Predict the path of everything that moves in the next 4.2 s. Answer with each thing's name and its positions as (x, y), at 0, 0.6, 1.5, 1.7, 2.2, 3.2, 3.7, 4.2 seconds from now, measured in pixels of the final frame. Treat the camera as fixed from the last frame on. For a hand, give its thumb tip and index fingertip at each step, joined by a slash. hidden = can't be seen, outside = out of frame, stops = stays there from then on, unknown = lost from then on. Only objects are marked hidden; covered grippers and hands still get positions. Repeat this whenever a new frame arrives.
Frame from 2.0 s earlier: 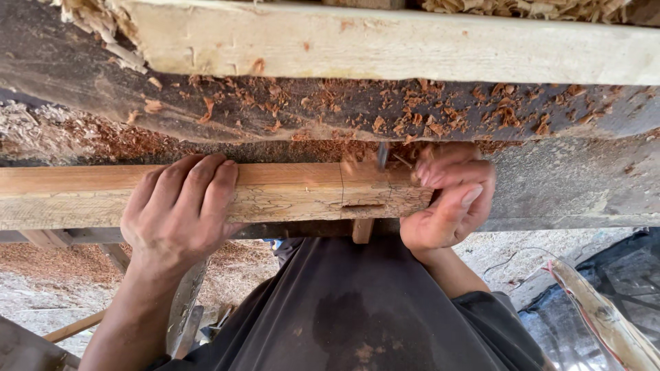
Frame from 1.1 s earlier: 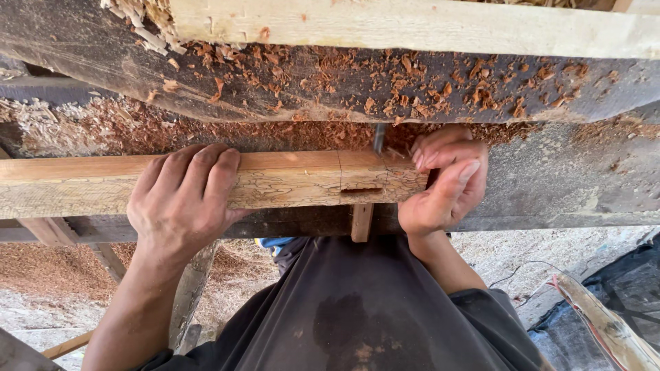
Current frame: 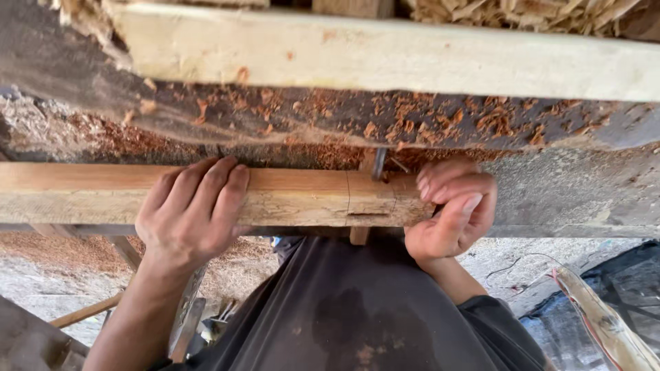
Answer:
long wooden beam with mortise slots: (217, 196) (224, 189) (213, 203) (217, 201) (217, 191) (215, 203) (233, 194) (227, 189)
left hand: (262, 201)/(236, 163) (262, 194)/(235, 157) (252, 174)/(244, 166) (258, 196)/(238, 171) (247, 167)/(243, 159) (252, 174)/(250, 168) (258, 171)/(252, 163) (258, 172)/(245, 156)
right hand: (476, 199)/(444, 193) (481, 196)/(450, 188) (475, 199)/(448, 200) (489, 192)/(456, 193) (498, 190)/(466, 187) (490, 195)/(460, 197) (498, 194)/(467, 193) (503, 184)/(477, 183)

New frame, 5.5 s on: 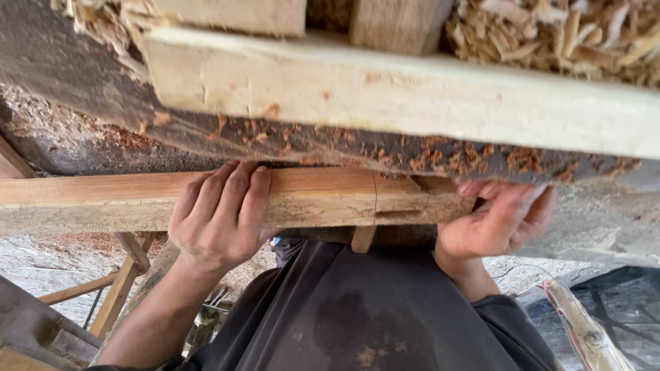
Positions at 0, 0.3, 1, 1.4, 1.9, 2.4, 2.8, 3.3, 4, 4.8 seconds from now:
long wooden beam with mortise slots: (235, 200) (228, 213) (240, 205) (242, 202) (244, 199) (233, 199) (236, 202) (232, 199) (217, 207) (227, 195)
left hand: (286, 205)/(253, 169) (271, 186)/(267, 175) (272, 178)/(266, 171) (269, 180)/(266, 170) (285, 184)/(266, 162) (264, 175)/(255, 167) (285, 175)/(266, 159) (284, 215)/(248, 160) (245, 184)/(238, 168) (292, 202)/(239, 146)
right hand: (531, 199)/(515, 168) (513, 216)/(481, 216) (525, 216)/(491, 212) (531, 214)/(497, 212) (537, 202)/(507, 197) (518, 201)/(481, 207) (530, 189)/(491, 197) (505, 193)/(470, 197) (480, 208)/(452, 213) (507, 190)/(477, 195)

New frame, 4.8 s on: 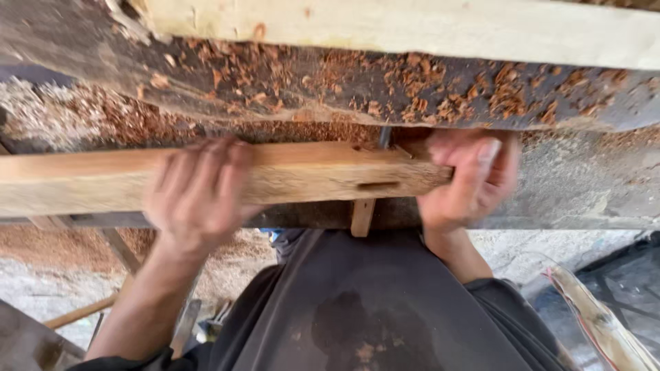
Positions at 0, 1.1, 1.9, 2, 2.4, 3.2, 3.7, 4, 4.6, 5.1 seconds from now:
long wooden beam with mortise slots: (225, 177) (222, 173) (290, 187) (298, 186) (341, 206) (357, 187) (358, 184) (359, 182) (360, 176) (360, 145)
left hand: (288, 182)/(233, 131) (258, 191)/(224, 138) (300, 254)/(253, 185) (224, 230)/(149, 175) (292, 202)/(274, 176) (265, 161)/(261, 154) (264, 160)/(261, 154) (262, 157)/(259, 150) (284, 171)/(257, 142) (307, 164)/(255, 128)
right hand: (495, 152)/(468, 163) (471, 162)/(445, 170) (480, 222)/(504, 191) (517, 226)/(542, 198) (414, 236)/(457, 185) (413, 193)/(440, 162) (416, 190)/(443, 159) (417, 188)/(441, 158) (414, 180)/(445, 152) (412, 155)/(452, 113)

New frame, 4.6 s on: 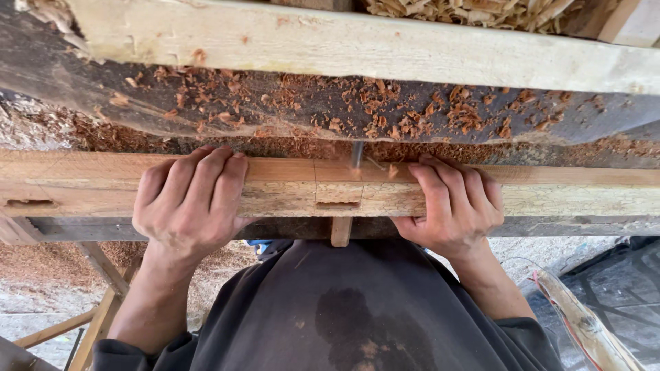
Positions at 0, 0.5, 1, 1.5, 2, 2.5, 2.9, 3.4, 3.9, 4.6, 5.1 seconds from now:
long wooden beam with mortise slots: (335, 188) (336, 157) (336, 189) (332, 205) (339, 200) (343, 202) (342, 196) (342, 184) (344, 201) (348, 194) (341, 178)
left hand: (258, 183)/(231, 155) (282, 176)/(228, 141) (296, 204)/(240, 179) (245, 186)/(241, 174) (250, 173)/(249, 169) (250, 172)/(248, 172) (242, 167)/(244, 162) (250, 162)/(245, 152) (258, 183)/(259, 170) (258, 168)/(258, 163) (255, 161)/(246, 150)
right hand: (390, 191)/(419, 164) (389, 166)/(425, 126) (384, 190)/(416, 158) (386, 215)/(421, 178) (398, 211)/(429, 182) (395, 214)/(431, 183) (397, 201)/(431, 177) (399, 191)/(435, 155) (402, 205)/(429, 174) (405, 204)/(438, 177) (397, 184)/(432, 156)

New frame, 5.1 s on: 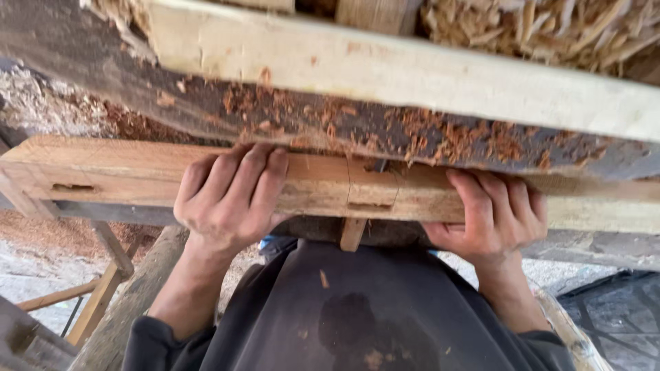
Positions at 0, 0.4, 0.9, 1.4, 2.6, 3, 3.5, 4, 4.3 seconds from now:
long wooden beam with mortise slots: (363, 188) (367, 198) (368, 189) (372, 207) (374, 193) (376, 211) (382, 206) (385, 203) (385, 199)
left hand: (281, 164)/(272, 151) (309, 208)/(282, 167) (308, 195)/(275, 155) (293, 188)/(289, 171) (316, 181)/(285, 153) (303, 200)/(294, 177) (300, 175)/(300, 170) (296, 176)/(299, 168) (298, 171)/(299, 162)
right hand: (417, 198)/(456, 174) (426, 209)/(460, 176) (421, 198)/(461, 172) (428, 219)/(461, 193) (428, 208)/(468, 178) (432, 231)/(461, 189) (437, 216)/(473, 192) (442, 208)/(473, 183) (442, 205)/(478, 179)

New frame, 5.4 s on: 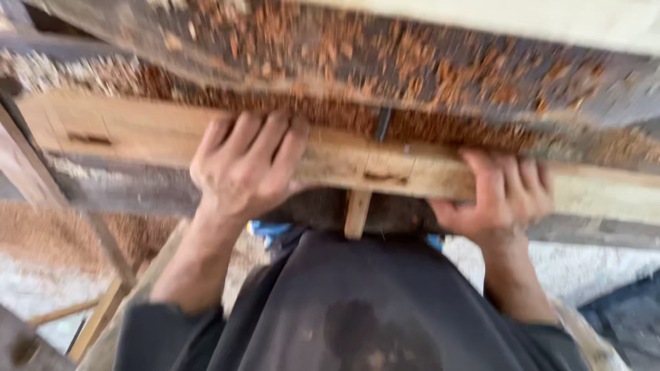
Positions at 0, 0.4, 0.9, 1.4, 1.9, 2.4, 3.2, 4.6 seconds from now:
long wooden beam with mortise slots: (376, 165) (378, 168) (384, 169) (359, 172) (383, 171) (365, 184) (518, 224) (538, 179)
left hand: (327, 147)/(291, 124) (293, 124)/(297, 115) (297, 123)/(296, 121) (280, 161)/(264, 139) (337, 175)/(293, 119) (305, 215)/(262, 150) (293, 197)/(320, 179) (289, 166)/(325, 150)
right hand: (423, 181)/(464, 153) (428, 194)/(475, 165) (435, 183)/(476, 162) (410, 189)/(446, 149) (437, 188)/(472, 154) (431, 199)/(446, 173) (386, 226)/(433, 184) (395, 200)/(442, 161)

